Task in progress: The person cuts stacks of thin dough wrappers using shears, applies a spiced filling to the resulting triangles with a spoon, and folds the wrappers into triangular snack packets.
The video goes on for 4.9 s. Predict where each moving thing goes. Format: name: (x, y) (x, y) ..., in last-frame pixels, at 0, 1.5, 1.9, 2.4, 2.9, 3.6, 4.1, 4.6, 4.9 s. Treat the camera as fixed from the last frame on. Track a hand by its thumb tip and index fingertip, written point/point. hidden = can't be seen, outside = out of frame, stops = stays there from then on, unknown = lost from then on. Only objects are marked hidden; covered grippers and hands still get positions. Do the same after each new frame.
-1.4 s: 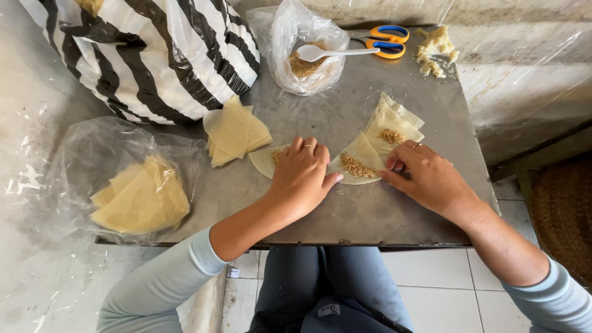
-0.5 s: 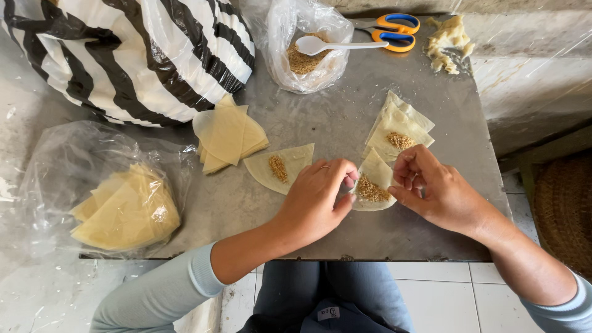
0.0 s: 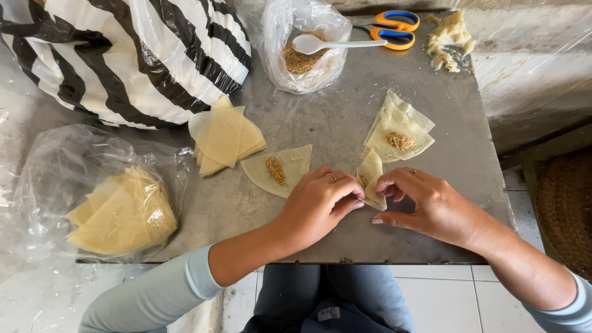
dough wrapper with filling: (371, 182) (372, 179) (369, 184) (371, 187) (369, 198) (347, 114) hidden hidden hidden
dough wrapper with filling: (277, 170) (277, 170) (277, 170) (277, 170) (277, 170) (291, 173) (285, 216) (282, 210) (275, 206)
left hand: (361, 208)/(357, 196) (353, 190)/(350, 184) (360, 186)/(350, 180) (365, 196)/(355, 191) (373, 187)/(361, 167) (287, 202)/(272, 180) (281, 241)/(261, 224) (275, 230)/(260, 229) (283, 237)/(264, 225)
right hand: (378, 223)/(379, 190) (378, 198)/(384, 189) (378, 194)/(387, 187) (382, 192)/(385, 184) (407, 218)/(382, 190) (368, 116)/(382, 100) unknown

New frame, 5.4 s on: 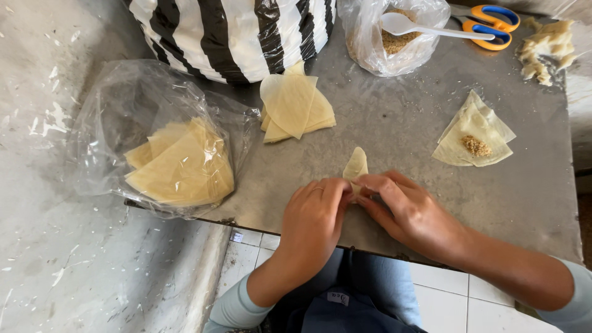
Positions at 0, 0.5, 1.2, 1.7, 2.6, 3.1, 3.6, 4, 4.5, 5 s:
dough wrapper with filling: (355, 178) (355, 180) (358, 183) (359, 196) (392, 157) hidden hidden hidden hidden hidden
layered dough wrapper with filling: (475, 136) (475, 136) (475, 136) (475, 136) (475, 136) (475, 136) (481, 135) (487, 136) (489, 134) (487, 130)
left hand: (348, 199)/(346, 193) (347, 204)/(343, 193) (350, 198)/(346, 194) (349, 197)/(341, 191) (385, 151)/(380, 138) outside (446, 156)/(435, 145) (455, 153)/(441, 139) (459, 147)/(456, 133) (461, 160)/(472, 139)
right hand: (360, 208)/(361, 179) (365, 204)/(366, 191) (365, 200)/(368, 190) (371, 201)/(370, 194) (494, 108)/(480, 73) (537, 88)/(552, 60) (504, 148)/(524, 141) (515, 137)/(522, 131) (516, 130)/(520, 119) (508, 127)/(509, 117)

